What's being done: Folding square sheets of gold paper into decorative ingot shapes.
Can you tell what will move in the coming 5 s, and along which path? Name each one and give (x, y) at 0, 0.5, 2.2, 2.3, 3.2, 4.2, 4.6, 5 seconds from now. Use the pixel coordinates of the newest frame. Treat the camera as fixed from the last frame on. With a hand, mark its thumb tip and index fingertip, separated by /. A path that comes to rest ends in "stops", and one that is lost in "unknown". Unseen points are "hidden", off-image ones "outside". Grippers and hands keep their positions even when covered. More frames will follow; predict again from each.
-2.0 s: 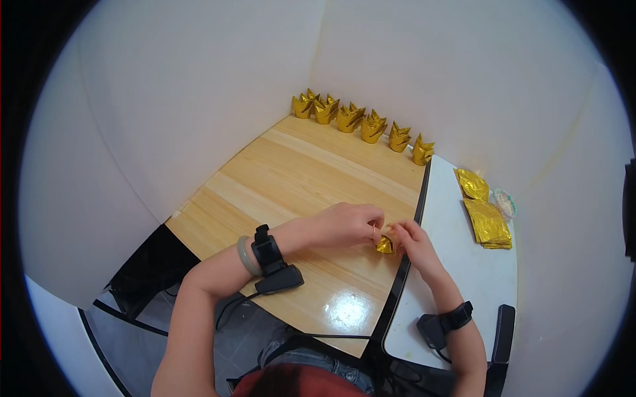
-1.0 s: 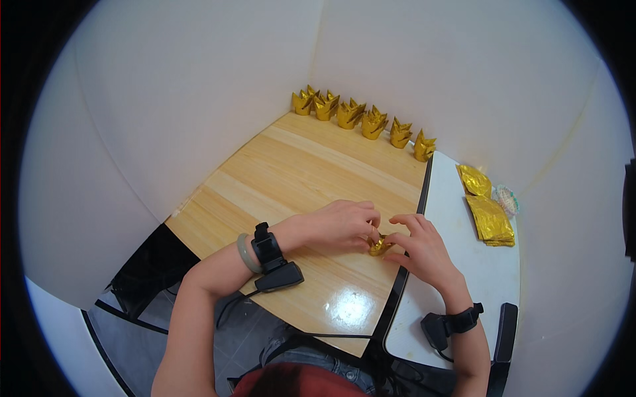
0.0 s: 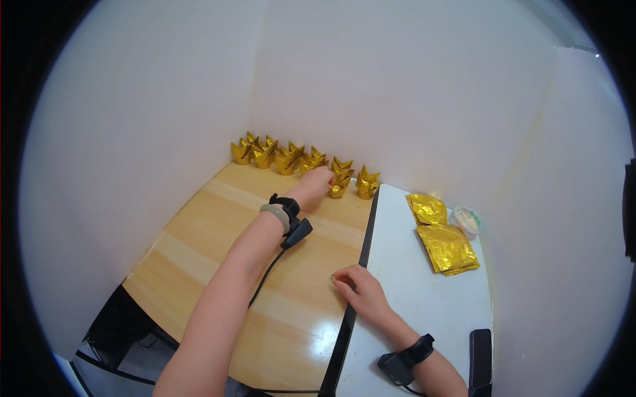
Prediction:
small gold paper sheet: (445, 245) (445, 245) (446, 245) (446, 246) (438, 240) (320, 269) (321, 261) (321, 262)
left hand: (330, 187)/(330, 185) (327, 176)/(327, 173) (334, 201)/(335, 196) (334, 201)/(335, 196) (342, 240)/(344, 233) (313, 264)/(318, 239) (315, 299)/(322, 251) (309, 283)/(318, 251)
right hand: (338, 283)/(338, 277) (340, 283)/(340, 276) (424, 264)/(439, 249) (424, 264)/(439, 249) (434, 254)/(438, 259) (329, 298)/(334, 264) (334, 289)/(343, 258) (337, 286)/(347, 259)

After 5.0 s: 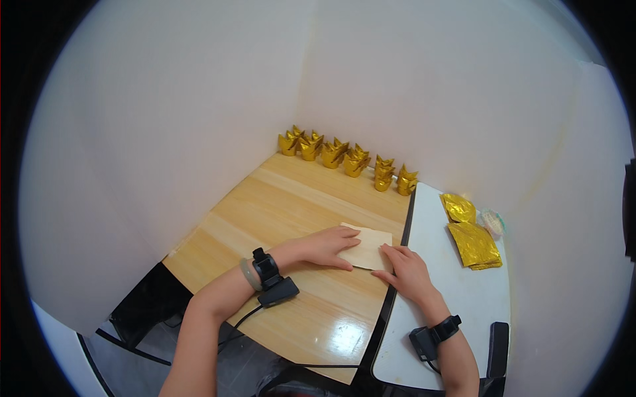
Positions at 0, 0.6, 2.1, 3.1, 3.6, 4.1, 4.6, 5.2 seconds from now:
small gold paper sheet: (366, 247) (455, 200) (457, 214) stops
large gold paper sheet: hidden hidden (472, 264) (369, 263) (366, 261) (370, 252) (368, 250) (362, 248)
stack of large gold sheets: (475, 245) (475, 245) (473, 262) (470, 268) stops
right hand: (376, 272)/(385, 248) (467, 213)/(466, 218) (459, 292)/(462, 293) (400, 263)/(403, 240) (395, 278)/(384, 261) (383, 254)/(393, 225) (367, 284)/(360, 260) (382, 272)/(377, 258)

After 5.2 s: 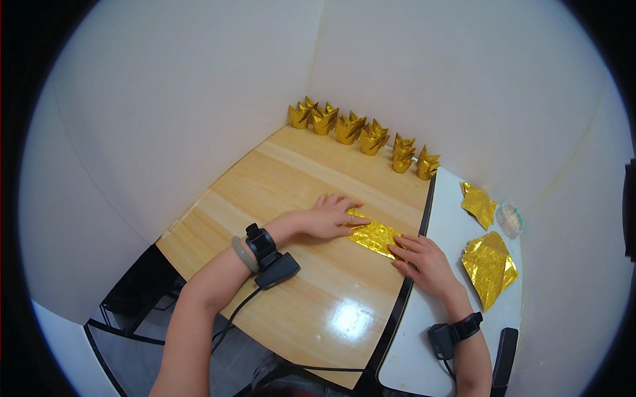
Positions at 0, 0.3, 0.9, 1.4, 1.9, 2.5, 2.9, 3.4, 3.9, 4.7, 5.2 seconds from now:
large gold paper sheet: (377, 235) (376, 236) (373, 237) (374, 236) (370, 236) (368, 249) (370, 256) (365, 253) (366, 254) (373, 248) (373, 249)
left hand: (349, 236)/(366, 224) (357, 231)/(371, 223) (361, 257)/(362, 254) (366, 252)/(369, 242) (364, 251)/(370, 245) (348, 252)/(357, 242) (346, 254)/(358, 247) (345, 257)/(358, 252) (346, 260)/(361, 245) (352, 254)/(358, 246) (351, 254)/(371, 241)
right hand: (396, 265)/(392, 248) (398, 263)/(394, 249) (397, 262)/(395, 251) (393, 258)/(394, 234) (383, 285)/(389, 242) (384, 281)/(380, 251) (407, 272)/(395, 252) (394, 268)/(394, 255) (386, 259)/(396, 241) (405, 259)/(399, 254) (380, 297)/(400, 242)

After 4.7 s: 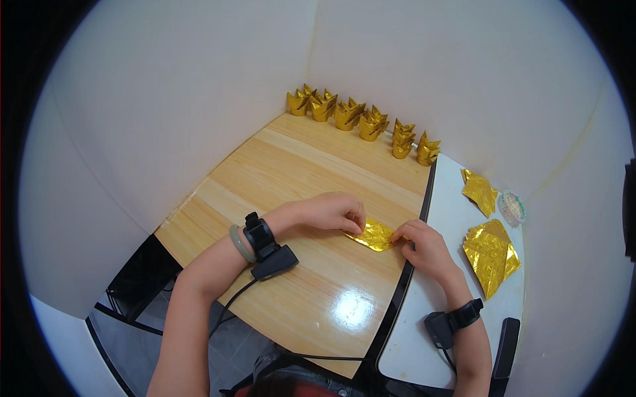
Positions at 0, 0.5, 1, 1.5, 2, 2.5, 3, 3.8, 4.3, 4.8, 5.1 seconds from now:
large gold paper sheet: (373, 234) (373, 235) (377, 235) (372, 237) (370, 237) (370, 240) (372, 245) (382, 249) (388, 254) (380, 251) (375, 251)
left hand: (352, 240)/(358, 232) (351, 240)/(370, 227) (351, 241)/(368, 227) (356, 250)/(365, 233) (356, 247)/(360, 230) (361, 236)/(360, 232) (363, 240)/(366, 237) (361, 247)/(376, 245) (364, 251)/(381, 254) (365, 257)/(370, 257) (362, 245)/(377, 248)
right hand: (405, 245)/(399, 240) (380, 284)/(401, 228) (398, 249)/(411, 221) (380, 254)/(385, 239) (383, 255)/(387, 237) (388, 242)/(390, 232) (387, 247)/(390, 239) (399, 263)/(405, 236) (410, 270)/(400, 249) (399, 260)/(392, 246) (387, 256)/(389, 238)

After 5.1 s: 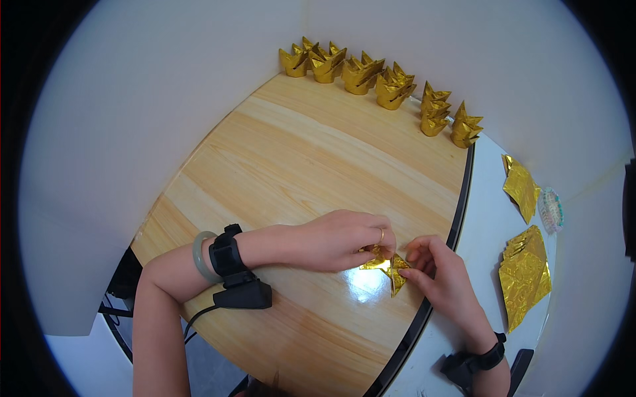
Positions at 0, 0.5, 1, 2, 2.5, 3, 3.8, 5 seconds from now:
large gold paper sheet: (390, 268) (381, 262) (384, 257) (385, 249) (392, 256) (400, 268) (392, 272) (380, 274)
left hand: (373, 261)/(393, 268) (379, 256)/(386, 252) (377, 252)/(379, 247) (381, 260)/(386, 243) (384, 258)/(383, 250) (389, 265)/(395, 257) (365, 272)/(381, 266) (370, 267)/(386, 257)
right hand: (404, 274)/(410, 250) (397, 279)/(404, 255) (392, 291)/(402, 254) (399, 273)/(403, 259) (397, 267)/(416, 246) (404, 273)/(419, 254) (430, 274)/(422, 264) (392, 287)/(403, 264)

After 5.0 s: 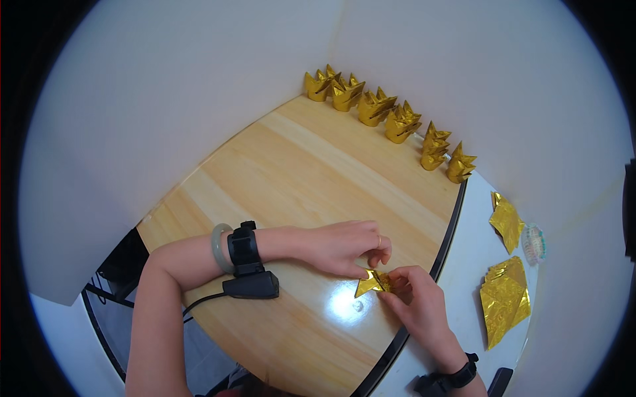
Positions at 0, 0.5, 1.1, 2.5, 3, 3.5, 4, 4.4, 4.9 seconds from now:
large gold paper sheet: (373, 283) (370, 282) (374, 282) (387, 273) (401, 246) (403, 249) (413, 253) (417, 254) (416, 281)
left hand: (364, 276)/(379, 268) (366, 278)/(369, 274) (366, 275)/(369, 270) (381, 272)/(379, 265) (394, 243)/(394, 233) (398, 246)/(401, 238) (403, 243)/(413, 237) (397, 242)/(402, 229) (399, 275)/(402, 259)
right hand: (382, 296)/(394, 275) (386, 290)/(390, 277) (386, 296)/(391, 278) (398, 267)/(397, 267) (412, 255)/(406, 262) (417, 255)/(412, 256) (429, 252)/(409, 244) (435, 248)/(418, 246) (411, 258)/(397, 268)

